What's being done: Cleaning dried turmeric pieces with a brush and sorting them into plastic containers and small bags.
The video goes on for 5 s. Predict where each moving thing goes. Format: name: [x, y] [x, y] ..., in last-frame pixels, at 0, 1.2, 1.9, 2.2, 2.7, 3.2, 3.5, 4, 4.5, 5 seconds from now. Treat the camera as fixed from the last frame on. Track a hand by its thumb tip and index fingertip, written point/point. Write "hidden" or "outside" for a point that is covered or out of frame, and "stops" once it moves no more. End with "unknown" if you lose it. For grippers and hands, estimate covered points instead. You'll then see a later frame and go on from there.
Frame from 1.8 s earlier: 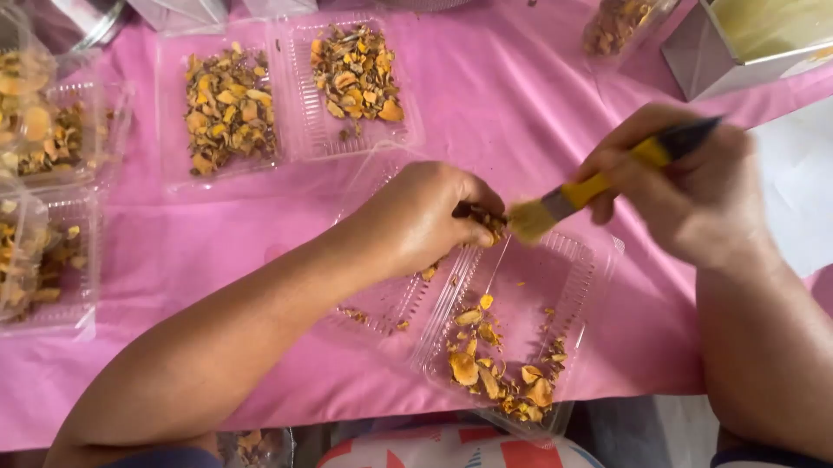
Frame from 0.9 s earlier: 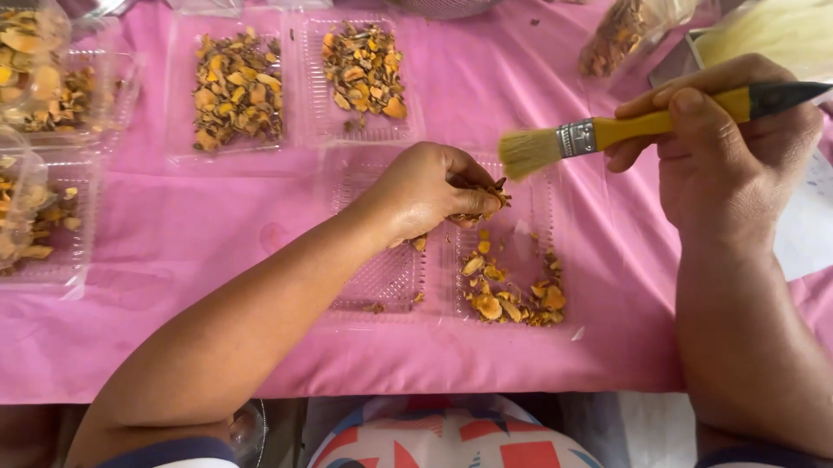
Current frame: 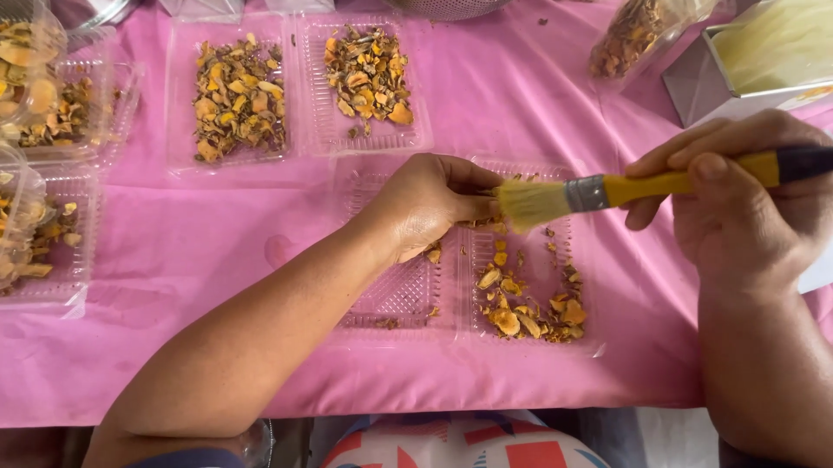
yellow-handled paintbrush: [666, 185] [666, 148] [637, 155] [633, 154] [628, 158] [626, 160] [624, 164] [681, 197] [693, 148] [620, 169]
pinch of dried turmeric pieces: hidden hidden hidden hidden hidden hidden hidden [496, 192] [469, 203] hidden
left hand: [504, 209]/[506, 188] [432, 239]/[445, 254] [521, 222]/[528, 217] [512, 237]/[532, 240] [516, 286]/[536, 291] [476, 290]/[491, 303] [482, 287]/[494, 300] [509, 189]/[512, 171] [470, 203]/[478, 175] [402, 237]/[416, 257]
right hand: [700, 163]/[683, 161] [663, 123]/[664, 126] [641, 135]/[630, 143] [634, 132]/[627, 142] [630, 138]/[622, 147] [626, 139]/[622, 145] [624, 145]/[625, 151] [700, 184]/[682, 181] [721, 121]/[717, 124] [621, 146]/[623, 154]

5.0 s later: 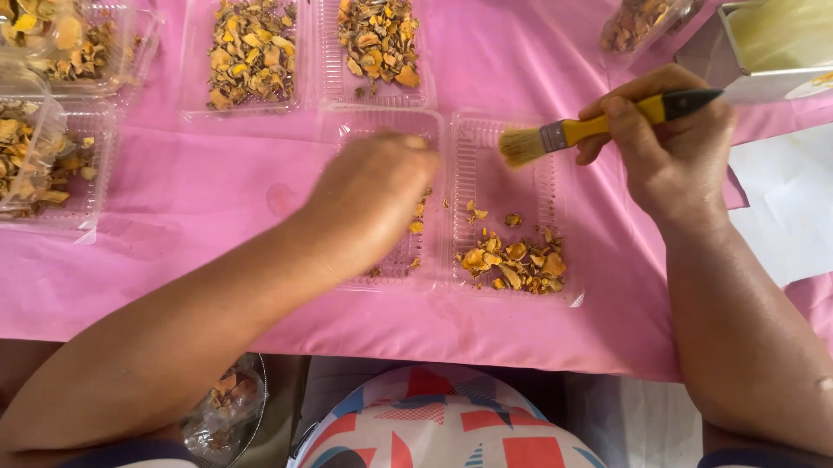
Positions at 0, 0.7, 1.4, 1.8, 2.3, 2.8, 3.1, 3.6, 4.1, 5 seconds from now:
yellow-handled paintbrush: [607, 124] [589, 131] [581, 133] [579, 133] [577, 135] [575, 136] [575, 137] [573, 136] [572, 136] [669, 130]
left hand: [394, 187]/[405, 204] [444, 232]/[456, 241] [459, 235]/[472, 242] [502, 231]/[517, 242] [530, 255]/[531, 262] [501, 255]/[502, 269] [458, 244]/[531, 258] [481, 245]/[499, 256] [510, 253]/[489, 243] [473, 145]/[480, 136]
right hand: [609, 100]/[611, 109] [591, 108]/[588, 120] [586, 113]/[583, 122] [579, 114]/[574, 120] [578, 115]/[570, 123] [577, 117]/[569, 126] [575, 117]/[566, 125] [572, 117]/[564, 125] [571, 118]/[562, 124] [714, 104]/[708, 111]

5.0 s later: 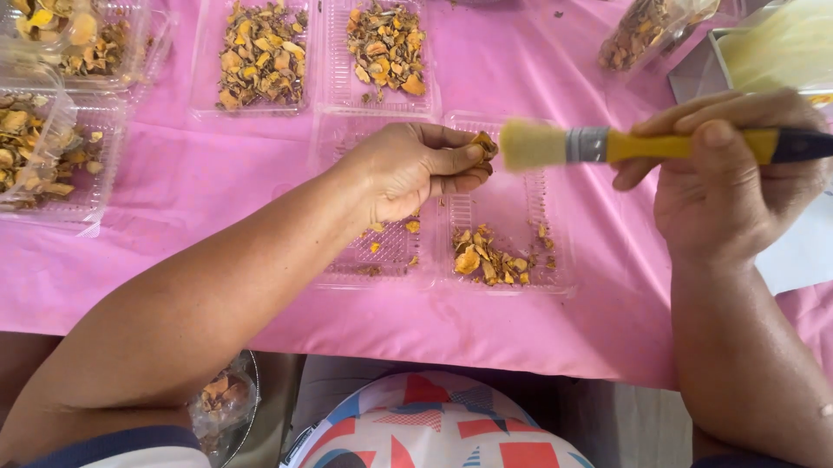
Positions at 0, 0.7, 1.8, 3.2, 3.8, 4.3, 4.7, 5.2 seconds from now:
yellow-handled paintbrush: [666, 146] [627, 140] [580, 147] [672, 121] [648, 140] [652, 121] [637, 131] [585, 144]
pinch of dried turmeric pieces: [483, 151] [470, 162] hidden hidden hidden hidden hidden hidden
pinch of dried turmeric pieces: hidden hidden hidden [495, 201] [492, 170] [488, 152] [484, 163] [405, 175]
left hand: [478, 155]/[485, 147] [476, 166]/[479, 152] [452, 249]/[451, 259] [499, 204]/[510, 192] [489, 166]/[497, 149] [478, 152]/[488, 136] [481, 163]/[487, 144] [333, 192]/[378, 200]
right hand: [708, 123]/[702, 129] [675, 110]/[667, 119] [582, 126]/[582, 136] [689, 92]/[693, 106] [666, 112]/[657, 124] [700, 95]/[688, 109] [674, 104]/[673, 121] [587, 121]/[585, 134]

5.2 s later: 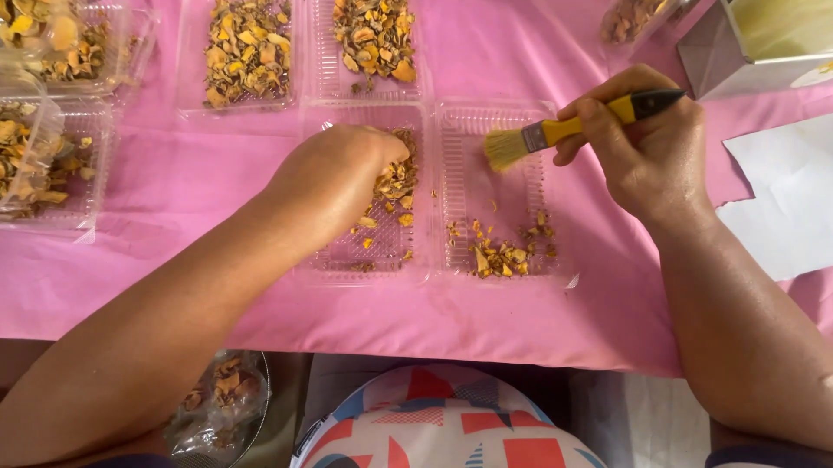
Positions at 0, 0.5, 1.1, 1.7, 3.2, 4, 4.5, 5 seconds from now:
yellow-handled paintbrush: [582, 125] [580, 167] [579, 214] [588, 123] [620, 134] [663, 91] [613, 108] [590, 117]
pinch of dried turmeric pieces: hidden hidden hidden hidden [475, 151] [456, 163] hidden hidden
left hand: [321, 188]/[368, 193] [449, 297]/[462, 286] [433, 276]/[441, 297] [492, 260]/[503, 247] [477, 140]/[475, 132] [462, 150]/[469, 121] [394, 185]/[408, 187] [464, 232]/[466, 229]
right hand: [583, 100]/[582, 114] [564, 148]/[561, 152] [560, 204]/[554, 201] [585, 98]/[588, 109] [636, 101]/[629, 115] [680, 52]/[693, 71] [621, 84]/[618, 96] [595, 92]/[590, 110]

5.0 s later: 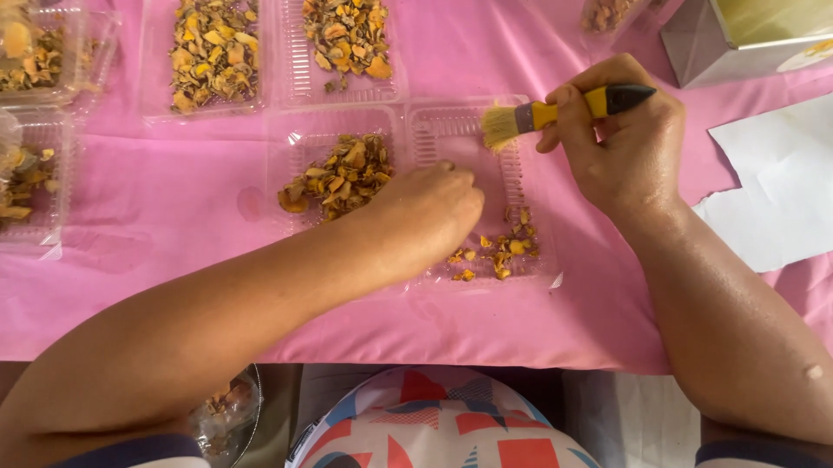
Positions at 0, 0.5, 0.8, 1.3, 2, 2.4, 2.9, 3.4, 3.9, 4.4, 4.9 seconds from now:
yellow-handled paintbrush: [565, 110] [565, 112] [559, 115] [559, 117] [554, 121] [551, 121] [550, 122] [550, 121] [546, 121] [546, 119] [636, 98]
left hand: [445, 231]/[446, 228] [500, 245]/[495, 253] [505, 251]/[503, 258] [490, 246]/[479, 255] [478, 247]/[476, 252] [490, 256]/[490, 267] [474, 227]/[479, 238] [498, 234]/[496, 224] [481, 245]/[497, 244] [475, 234]/[464, 249] [470, 189]/[472, 180]
right hand: [568, 85]/[564, 103] [566, 85]/[564, 101] [560, 89]/[554, 114] [556, 95]/[554, 104] [552, 98]/[550, 111] [551, 100]/[547, 111] [549, 107]/[547, 114] [548, 105]/[546, 113] [540, 111]/[537, 116] [539, 107]/[537, 114] [652, 59]/[654, 71]

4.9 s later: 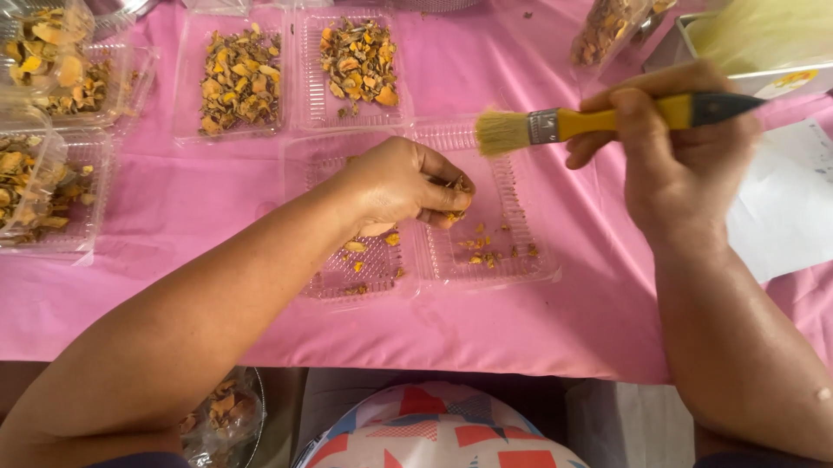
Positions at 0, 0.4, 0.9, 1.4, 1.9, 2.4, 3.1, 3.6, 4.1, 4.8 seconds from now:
yellow-handled paintbrush: [614, 120] [623, 137] [591, 115] [565, 133] [556, 138] [548, 142] stops
pinch of dried turmeric pieces: [452, 203] [451, 176] [406, 172] hidden hidden hidden hidden hidden hidden hidden
left hand: [471, 203]/[473, 196] [458, 173]/[464, 164] [417, 185]/[423, 169] [399, 208]/[428, 202] [382, 200]/[408, 212] [391, 214]/[416, 216] [437, 243]/[442, 252] [475, 248]/[476, 260] [490, 253]/[508, 263] [473, 246]/[498, 246]
right hand: [625, 87]/[628, 97] [638, 107]/[633, 118] [594, 91]/[602, 102] [562, 106]/[560, 126] [552, 117]/[551, 128] [547, 121]/[545, 133] [541, 126]/[540, 133] stops

